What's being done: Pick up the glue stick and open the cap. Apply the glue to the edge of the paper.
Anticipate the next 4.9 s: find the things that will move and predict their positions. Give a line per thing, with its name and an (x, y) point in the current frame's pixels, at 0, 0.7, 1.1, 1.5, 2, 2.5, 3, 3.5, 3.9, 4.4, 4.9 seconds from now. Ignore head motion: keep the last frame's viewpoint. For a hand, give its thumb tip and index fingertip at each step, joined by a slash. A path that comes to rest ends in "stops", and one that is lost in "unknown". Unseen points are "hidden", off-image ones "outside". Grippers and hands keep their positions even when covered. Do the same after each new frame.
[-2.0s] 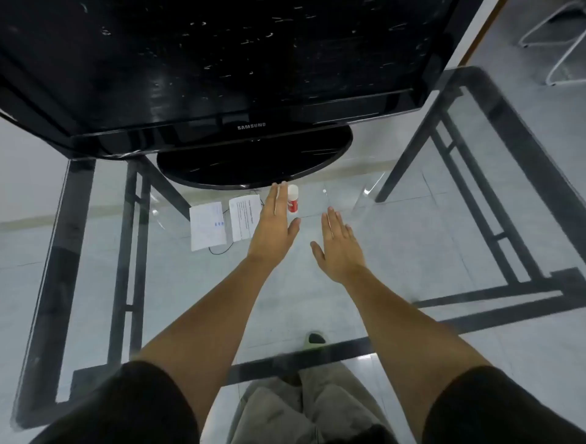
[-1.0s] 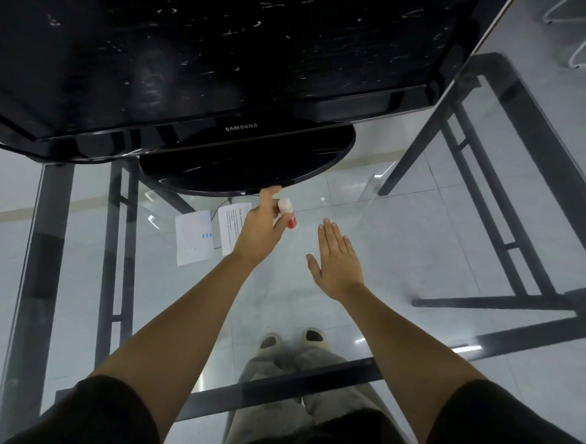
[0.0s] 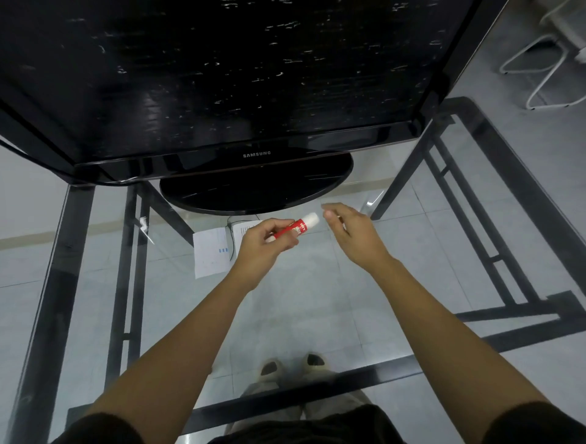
red and white glue stick: (292, 229) (294, 235) (288, 235) (286, 233) (284, 236) (282, 220) (287, 209) (287, 196) (285, 188) stops
small white glue cap: (311, 220) (310, 220) (329, 205) (323, 212) stops
left hand: (296, 234)/(298, 222) (300, 244)/(289, 232) (292, 241)/(284, 237) (292, 238)/(285, 234) (289, 242)/(283, 228) (292, 227)/(263, 210) (281, 230)/(269, 223) (281, 215)/(268, 215) (268, 204)/(265, 199) (277, 211)/(267, 202) (276, 210)/(271, 197)
right hand: (326, 213)/(323, 206) (310, 216)/(311, 214) (325, 209)/(331, 198) (323, 215)/(323, 204) (323, 219)/(331, 202) (294, 210)/(290, 217) (287, 201)/(284, 207) (292, 187)/(285, 192) (289, 178)/(283, 188) (290, 173)/(286, 180) (289, 178)/(283, 185)

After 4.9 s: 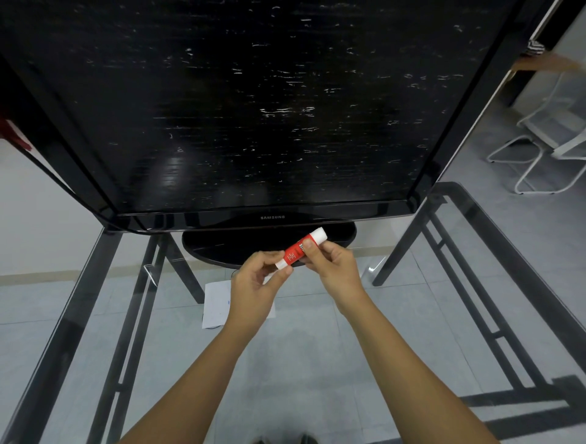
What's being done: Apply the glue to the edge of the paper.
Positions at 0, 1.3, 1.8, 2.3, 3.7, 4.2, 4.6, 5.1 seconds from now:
red and white glue stick: (300, 249) (294, 261) (263, 267) (226, 297) (243, 315) (245, 318) (258, 327) (260, 322)
paper slip with black printed text: (271, 309) (271, 309) (271, 309) (255, 296) (277, 318) stops
left hand: (290, 268)/(287, 256) (283, 281)/(276, 271) (249, 285)/(249, 276) (215, 313)/(215, 306) (247, 310)/(244, 306) (256, 318)/(251, 313) (269, 333)/(263, 326) (268, 326)/(263, 320)
right hand: (303, 242)/(298, 246) (296, 254)/(293, 257) (277, 275)/(282, 258) (265, 312)/(268, 287) (282, 336)/(288, 310) stops

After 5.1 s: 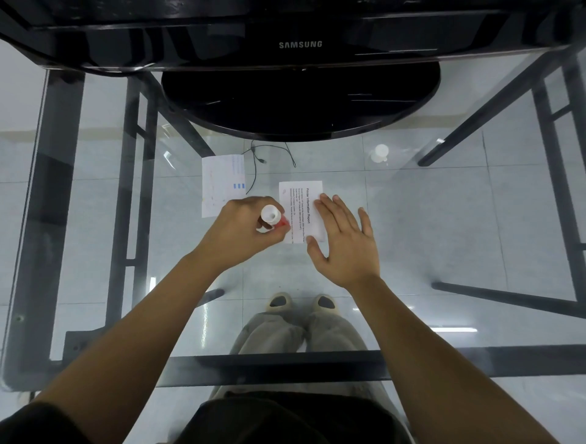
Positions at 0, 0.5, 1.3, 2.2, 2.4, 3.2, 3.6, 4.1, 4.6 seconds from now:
red and white glue stick: (277, 219) (280, 207) (275, 181) (285, 167) (296, 175) (309, 170) (312, 163) (307, 177) (307, 178)
left hand: (288, 226)/(281, 216) (295, 221)/(287, 213) (288, 192)/(279, 185) (299, 180)/(288, 170) (308, 188)/(298, 180) (319, 183)/(309, 173) (322, 175)/(309, 165) (316, 189)/(305, 182) (314, 191)/(302, 184)
right hand: (307, 235)/(319, 200) (307, 235)/(319, 200) (307, 236)/(319, 200) (307, 237)/(316, 208) (307, 236)/(316, 208) (307, 237)/(318, 212) (307, 238)/(318, 212) (307, 238)/(318, 213) (318, 270)/(320, 240)

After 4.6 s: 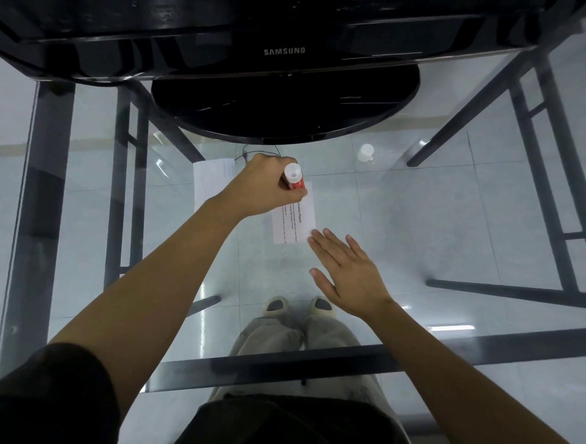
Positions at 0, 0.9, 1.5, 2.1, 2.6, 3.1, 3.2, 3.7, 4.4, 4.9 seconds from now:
red and white glue stick: (296, 179) (296, 199) (298, 180) (293, 196) (299, 217) (283, 207) (289, 216) (278, 220) (271, 222) (265, 204)
left hand: (303, 190)/(291, 185) (305, 214)/(301, 205) (310, 194)/(302, 188) (302, 206)/(294, 200) (308, 229)/(304, 220) (295, 221)/(288, 214) (298, 229)/(292, 219) (285, 229)/(279, 220) (281, 238)/(279, 226) (280, 220)/(274, 209)

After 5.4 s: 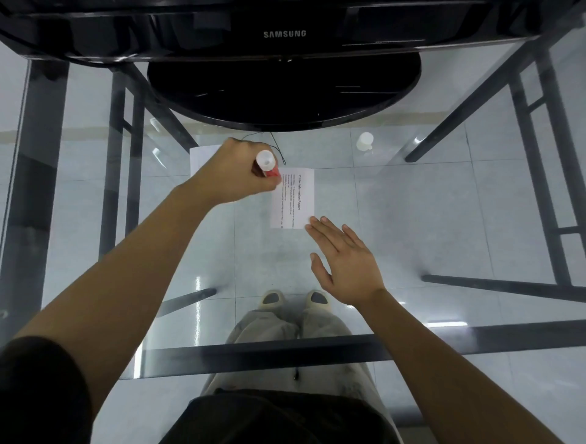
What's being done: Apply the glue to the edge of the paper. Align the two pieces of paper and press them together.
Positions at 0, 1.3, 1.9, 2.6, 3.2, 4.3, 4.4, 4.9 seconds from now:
red and white glue stick: (269, 167) (293, 157) (345, 131) stops
paper slip with black printed text: (292, 198) (292, 198) (292, 198) (292, 198) (297, 200) (336, 202) (339, 203) (320, 190)
paper slip with blue marks: (201, 160) (201, 160) (201, 160) (201, 160) (223, 181) (277, 194) (277, 195) (264, 203)
left hand: (280, 178)/(272, 172) (298, 156)/(292, 149) (350, 144)/(344, 125) (249, 182)/(247, 154) (231, 205)/(228, 185) (286, 212)/(283, 185) (286, 212)/(283, 186) (275, 163)/(281, 172)
right hand: (311, 253)/(310, 225) (335, 201)/(350, 173) (345, 194)/(369, 164) (338, 196)/(359, 169) (302, 207)/(321, 177) (333, 211)/(363, 183) (340, 210)/(365, 186) (323, 200)/(320, 185)

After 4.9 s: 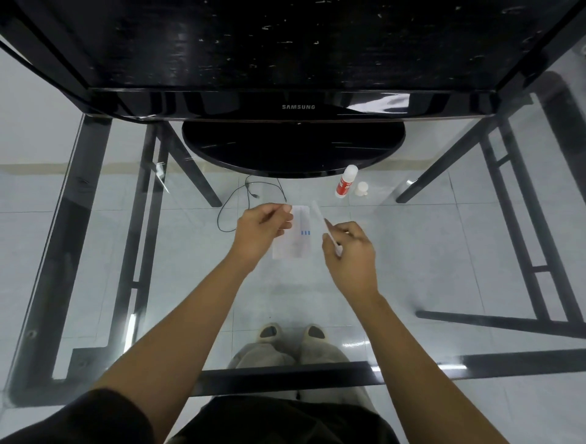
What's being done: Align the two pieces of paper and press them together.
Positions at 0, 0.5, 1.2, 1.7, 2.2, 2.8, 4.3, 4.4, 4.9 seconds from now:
paper slip with black printed text: (327, 229) (303, 234) (292, 236) stops
left hand: (289, 206)/(293, 212) (289, 210)/(291, 211) (278, 223)/(275, 216) (275, 219)/(270, 215) (274, 218)/(270, 216) (275, 219)/(268, 213) (277, 251)/(284, 227) (277, 260)/(284, 235) (275, 227)/(282, 201)
right hand: (328, 236)/(325, 224) (287, 251)/(302, 229) (310, 232)/(308, 221) (308, 227)/(305, 217) (307, 225)/(306, 216) (305, 225)/(304, 216) (300, 229)/(302, 209) stops

